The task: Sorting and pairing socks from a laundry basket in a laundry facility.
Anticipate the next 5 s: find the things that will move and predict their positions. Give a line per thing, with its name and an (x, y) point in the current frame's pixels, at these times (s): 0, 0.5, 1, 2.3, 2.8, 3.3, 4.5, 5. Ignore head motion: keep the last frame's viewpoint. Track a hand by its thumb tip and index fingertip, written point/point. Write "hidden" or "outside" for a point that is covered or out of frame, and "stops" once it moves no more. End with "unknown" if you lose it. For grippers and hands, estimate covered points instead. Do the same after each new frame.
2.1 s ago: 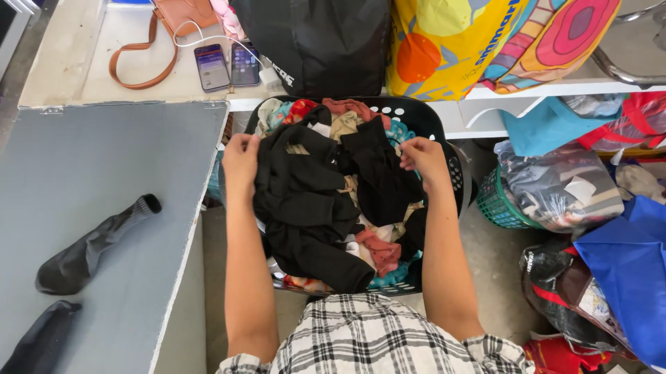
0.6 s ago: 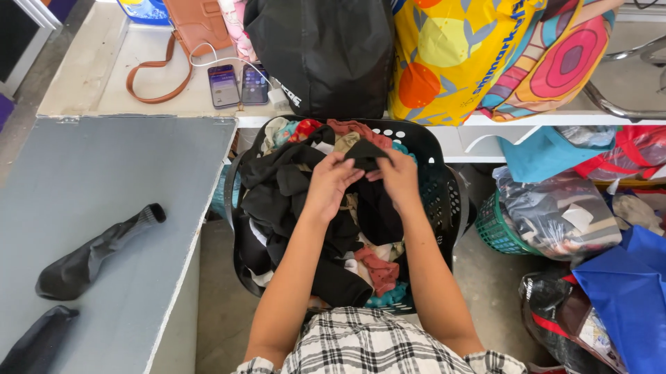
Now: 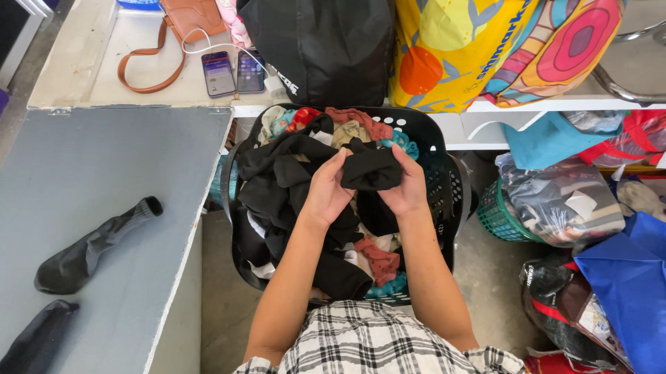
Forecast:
black sock: (371, 170) (366, 168) (361, 180) (379, 168) (378, 156) (380, 176) (341, 161) (295, 156)
left hand: (340, 151)/(352, 157) (347, 158)/(355, 158) (340, 160)/(355, 159) (371, 164)/(369, 146) (377, 165)/(369, 161) (388, 173)/(389, 184) (266, 132)/(275, 137) (268, 132)/(244, 118)
right hand: (397, 147)/(378, 145) (384, 169)/(374, 155) (380, 160)/(379, 156) (392, 158)/(396, 147) (394, 152)/(400, 140) (391, 160)/(393, 152) (402, 160)/(399, 157) (415, 189)/(417, 183)

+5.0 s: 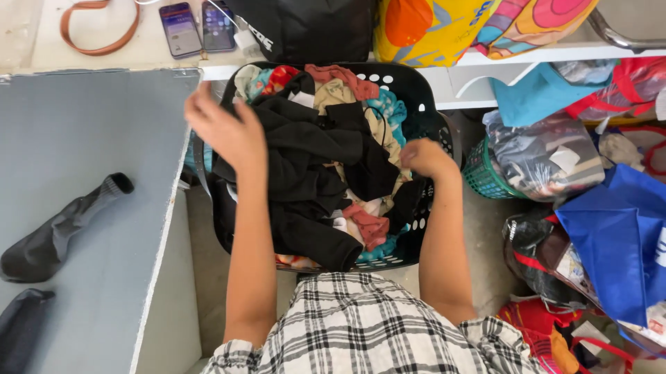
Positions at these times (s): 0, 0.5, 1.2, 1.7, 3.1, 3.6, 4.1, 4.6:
black sock: (406, 203) (391, 183) (368, 152) (360, 144) (363, 145) (362, 148) (352, 163) (343, 145)
left hand: (238, 101)/(209, 86) (380, 151)/(377, 137) (351, 132)/(355, 137) (334, 125)/(342, 122) (352, 151)/(350, 140) (356, 149)/(355, 145) (345, 145)/(352, 141) (317, 121)/(339, 120)
right hand: (402, 159)/(404, 152) (394, 175)/(396, 174) (370, 137)/(377, 127) (386, 117)/(374, 127) (373, 142)/(367, 130) (372, 135)/(374, 131) (356, 171)/(350, 164) (382, 136)/(341, 130)

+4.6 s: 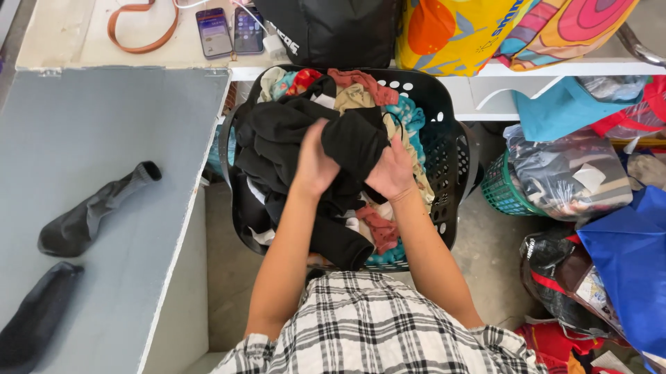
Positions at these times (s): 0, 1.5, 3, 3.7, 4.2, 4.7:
black sock: (354, 145) (343, 162) hidden hidden hidden hidden
white and black sock: (324, 97) (381, 89) (368, 127) (378, 153) (379, 141) (380, 160)
left hand: (329, 121)/(351, 121) (382, 62)/(381, 56) (360, 140)/(364, 143) (368, 157)/(367, 153) (366, 150)/(362, 151) (380, 171)/(377, 158)
right hand: (392, 138)/(353, 131) (394, 132)/(404, 111) (379, 136)/(375, 149) (398, 138)/(397, 139) stops

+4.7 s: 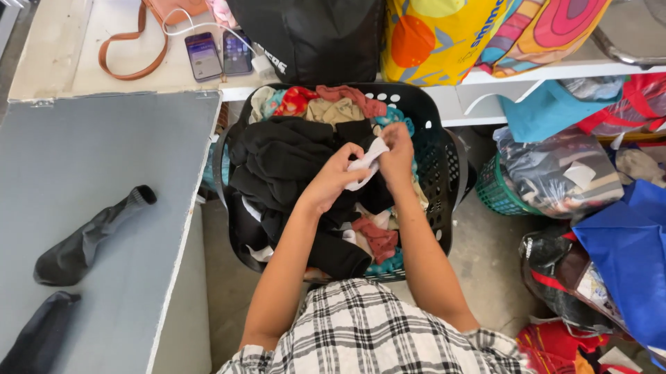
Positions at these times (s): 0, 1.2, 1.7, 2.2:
white and black sock: (365, 163) (359, 164) (347, 161) (342, 148)
left hand: (366, 173)/(362, 161) (353, 129)/(365, 152) (339, 135)/(339, 145) (317, 140)/(314, 131)
right hand: (375, 143)/(382, 142) (368, 166)/(354, 152) (350, 172)/(342, 152) (357, 153)/(368, 145)

